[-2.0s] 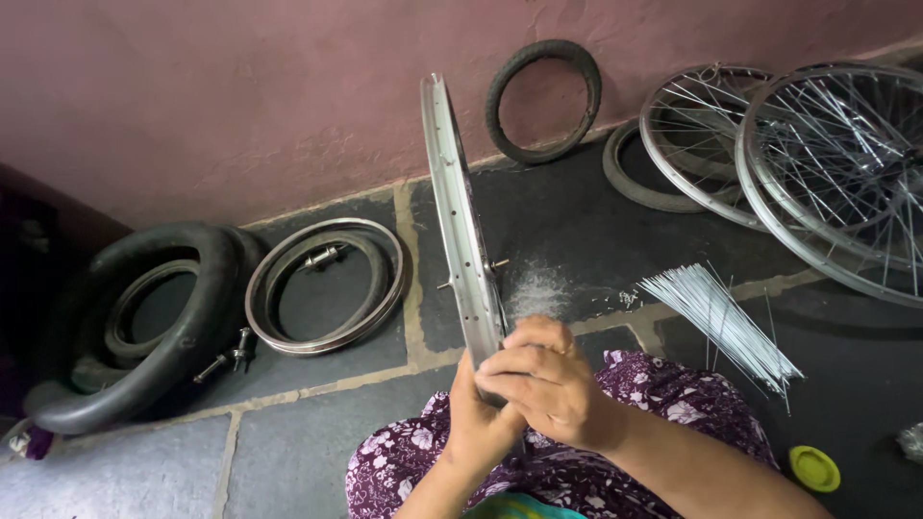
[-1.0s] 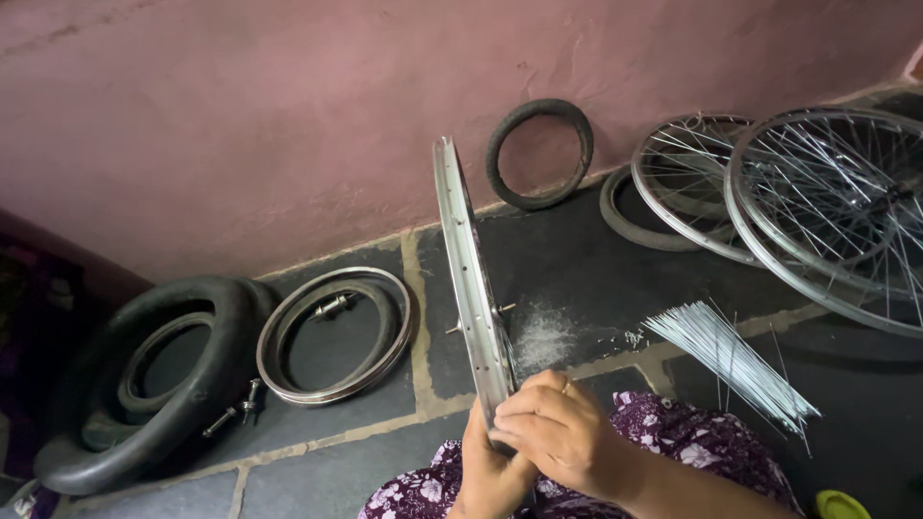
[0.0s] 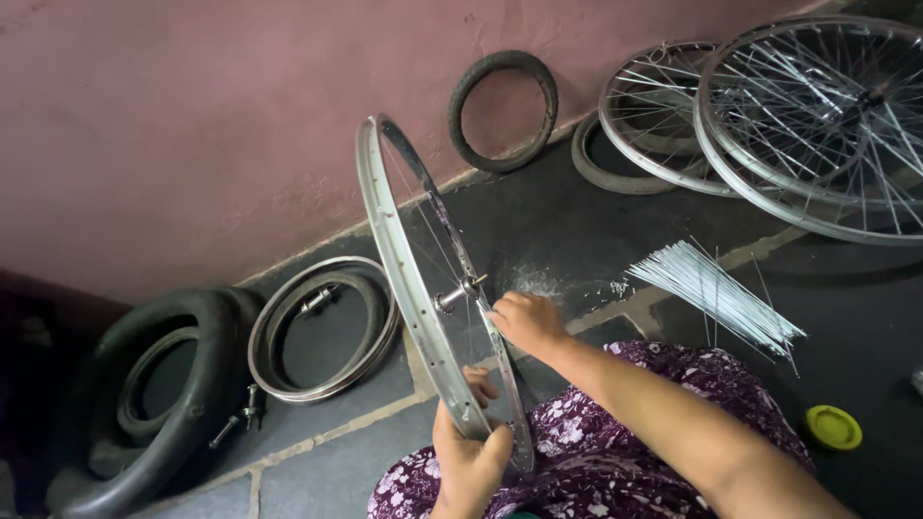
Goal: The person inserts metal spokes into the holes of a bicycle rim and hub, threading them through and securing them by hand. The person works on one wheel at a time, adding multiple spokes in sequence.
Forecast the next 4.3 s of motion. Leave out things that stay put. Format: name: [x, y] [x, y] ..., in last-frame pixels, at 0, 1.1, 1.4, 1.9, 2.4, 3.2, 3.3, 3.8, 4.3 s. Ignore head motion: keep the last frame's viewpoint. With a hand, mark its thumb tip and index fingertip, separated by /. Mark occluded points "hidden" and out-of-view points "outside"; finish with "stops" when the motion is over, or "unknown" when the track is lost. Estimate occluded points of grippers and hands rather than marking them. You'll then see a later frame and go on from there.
silver bicycle rim with hub and partly laced spokes: [433, 288] [445, 251] [457, 258] [454, 272] [445, 275] [443, 279] [439, 281] [431, 283] [430, 278]
left hand: [499, 429]/[484, 397] [490, 361]/[477, 343] [492, 358]/[478, 338] [499, 379]/[476, 358] [492, 383]/[472, 366] [489, 384]/[467, 366] [488, 382]/[467, 364] [485, 385]/[463, 362] [488, 405]/[459, 336]
right hand: [485, 313]/[496, 311] [497, 312]/[492, 326] [505, 323]/[498, 332] [505, 318]/[507, 327] [484, 313]/[483, 326] [490, 313]/[494, 324] [488, 313]/[490, 323] [477, 316]/[479, 332] [462, 335]/[458, 350]

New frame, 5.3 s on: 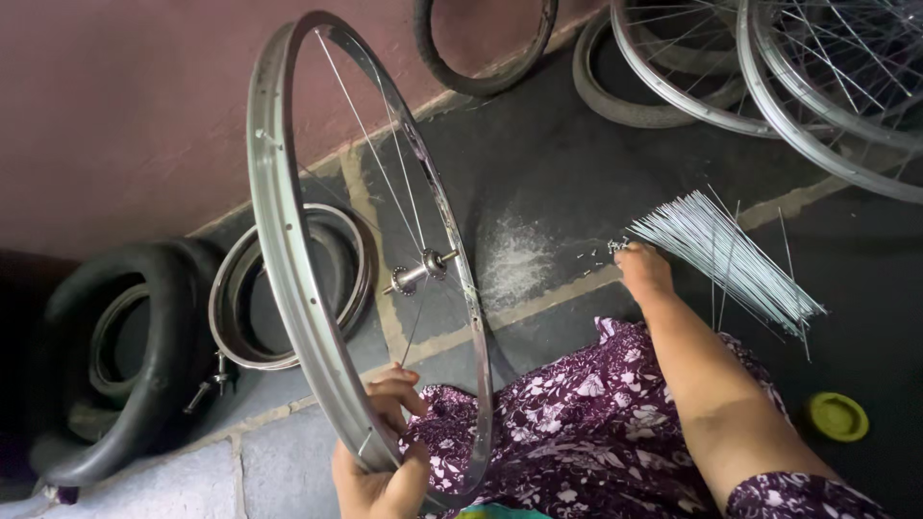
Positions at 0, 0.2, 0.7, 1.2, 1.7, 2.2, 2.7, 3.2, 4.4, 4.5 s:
silver bicycle rim with hub and partly laced spokes: [368, 259] [364, 270] [347, 341] [348, 369] [348, 360] [333, 362] [334, 357] [334, 359] [388, 313] [384, 313]
left hand: [411, 455]/[403, 429] [422, 451]/[411, 409] [447, 471]/[434, 429] [459, 485]/[441, 445] [457, 479]/[440, 450] [444, 486]/[431, 441] [442, 481]/[427, 439] [442, 492]/[421, 446] [437, 511]/[443, 450] [438, 510]/[441, 451]
right hand: [618, 268]/[614, 259] [609, 239]/[607, 236] outside outside outside outside outside outside [444, 302]/[465, 305] [451, 299]/[466, 301]

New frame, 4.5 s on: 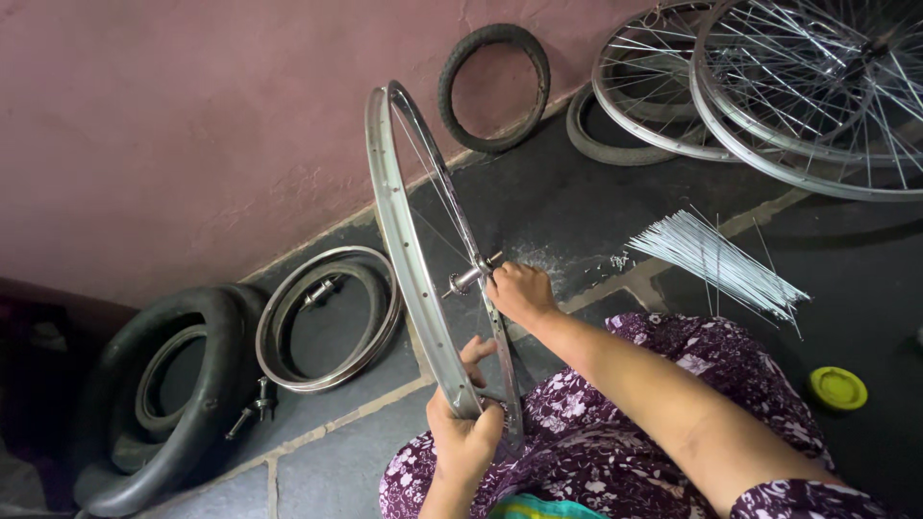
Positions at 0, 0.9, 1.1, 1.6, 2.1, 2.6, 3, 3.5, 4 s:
silver bicycle rim with hub and partly laced spokes: [437, 271] [454, 238] [459, 251] [439, 262] [428, 269] [424, 270] [424, 270] [425, 262] [398, 250]
left hand: [490, 404]/[491, 354] [487, 343]/[475, 326] [494, 347]/[473, 325] [474, 367]/[450, 357] [467, 374]/[440, 368] [463, 376]/[438, 369] [466, 377]/[440, 363] [466, 404]/[464, 383] [409, 349]/[404, 337]
right hand: [485, 275]/[497, 279] [500, 300]/[497, 308] [514, 294]/[509, 300] [488, 289]/[487, 294] [475, 297]/[475, 304] [470, 299]/[469, 305] [469, 303]/[467, 309] [500, 326]/[495, 334] [634, 261]/[633, 246]

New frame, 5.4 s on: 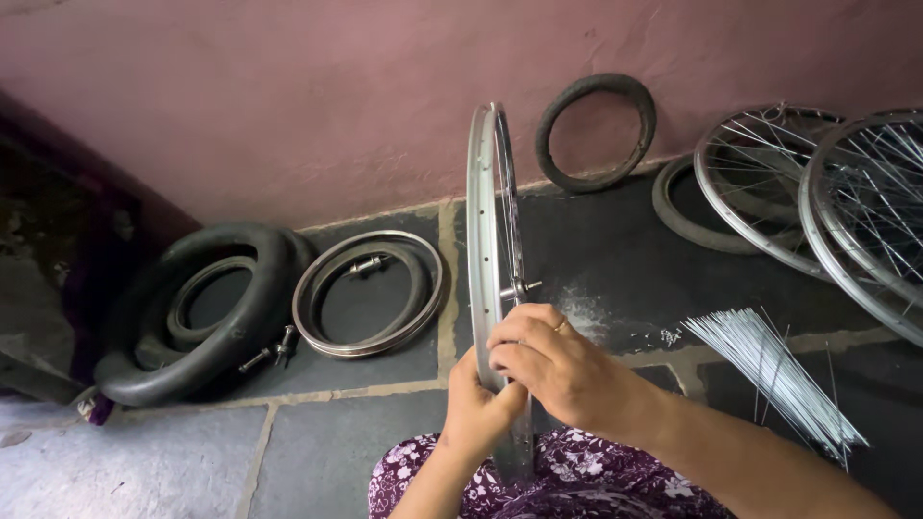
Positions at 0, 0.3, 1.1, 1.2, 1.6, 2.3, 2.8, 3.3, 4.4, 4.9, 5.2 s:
silver bicycle rim with hub and partly laced spokes: [490, 271] [478, 279] [484, 282] [485, 277] [493, 274] [500, 277] [499, 280] [487, 287] [507, 270] [523, 278] [523, 279]
left hand: [517, 380]/[516, 356] [510, 379]/[507, 356] [519, 390]/[513, 361] [521, 390]/[512, 360] [516, 397]/[516, 364] [525, 396]/[521, 372] [526, 405]/[521, 380] [509, 416]/[506, 400] [533, 360]/[524, 339] [547, 390]/[535, 354] [548, 387]/[538, 359]
right hand: [513, 375]/[498, 357] [498, 384]/[479, 364] [485, 402]/[476, 382] [485, 411]/[476, 380] [496, 408]/[493, 376] [489, 400]/[499, 389] [496, 403]/[505, 382] [511, 309]/[532, 316] [551, 347]/[558, 361] [559, 316]/[555, 324] [549, 311]/[546, 322]

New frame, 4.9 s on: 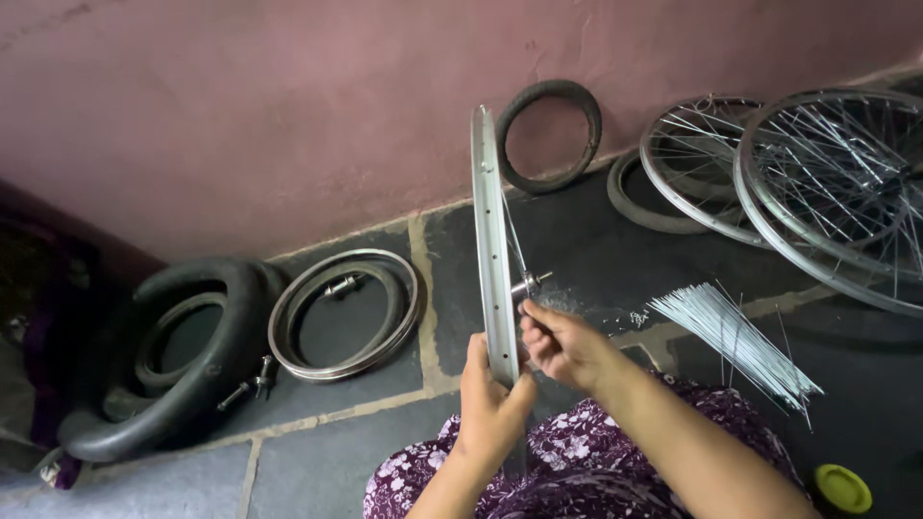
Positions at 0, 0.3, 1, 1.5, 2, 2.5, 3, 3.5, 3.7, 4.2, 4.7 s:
silver bicycle rim with hub and partly laced spokes: [493, 271] [493, 273] [492, 275] [492, 269] [478, 258] [470, 244] [497, 244] [479, 265] stops
left hand: [526, 371]/[511, 339] [526, 367]/[514, 342] [526, 374]/[513, 361] [520, 392]/[521, 355] [499, 385]/[496, 366] [489, 380]/[479, 373] [518, 378]/[516, 368] [518, 383]/[511, 370] [512, 386]/[508, 369] [514, 394]/[506, 367] [519, 393]/[507, 373]
right hand: [532, 305]/[529, 313] [522, 302]/[521, 313] [522, 310]/[519, 317] [502, 333]/[497, 336] [641, 329]/[637, 323] [616, 305]/[621, 312] [600, 310]/[593, 301] [502, 407]/[488, 387] [496, 411]/[481, 390] [476, 429]/[474, 380] [489, 411]/[476, 385]

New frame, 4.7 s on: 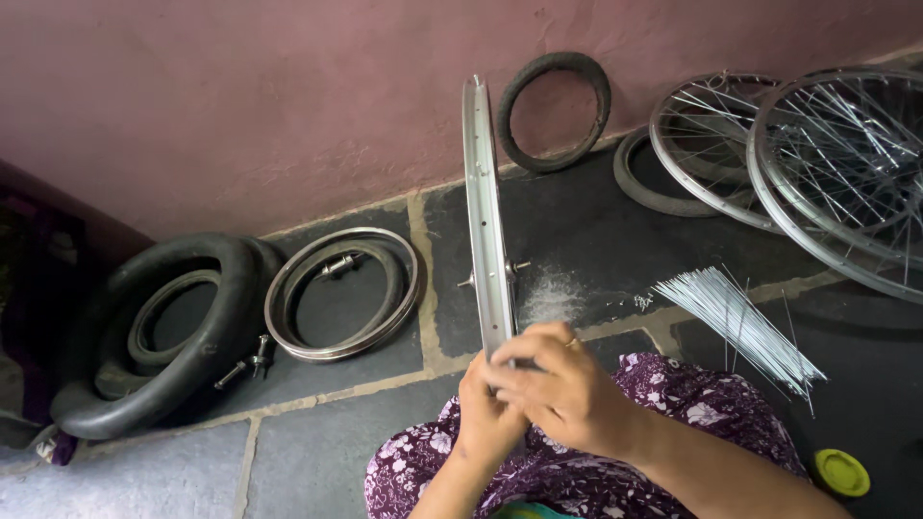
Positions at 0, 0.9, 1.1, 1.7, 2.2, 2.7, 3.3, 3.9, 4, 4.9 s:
silver bicycle rim with hub and partly laced spokes: [487, 248] [488, 248] [482, 250] [459, 266] [462, 249] [469, 244] [510, 252] [506, 252] [500, 251] [486, 237]
left hand: [531, 380]/[517, 359] [524, 379]/[516, 354] [516, 381]/[513, 354] [495, 380]/[494, 371] [490, 327]/[486, 299] [513, 362]/[502, 341] [541, 354]/[519, 340] [532, 364]/[513, 352] [529, 365]/[510, 348] [510, 385]/[511, 341]
right hand: [503, 400]/[491, 374] [494, 396]/[502, 380] [506, 405]/[499, 385] [497, 295]/[513, 298] [506, 291]/[514, 295] [531, 303]/[529, 319] [540, 303]/[537, 313] [523, 305]/[514, 315] [527, 307]/[520, 317] [621, 309]/[621, 301]

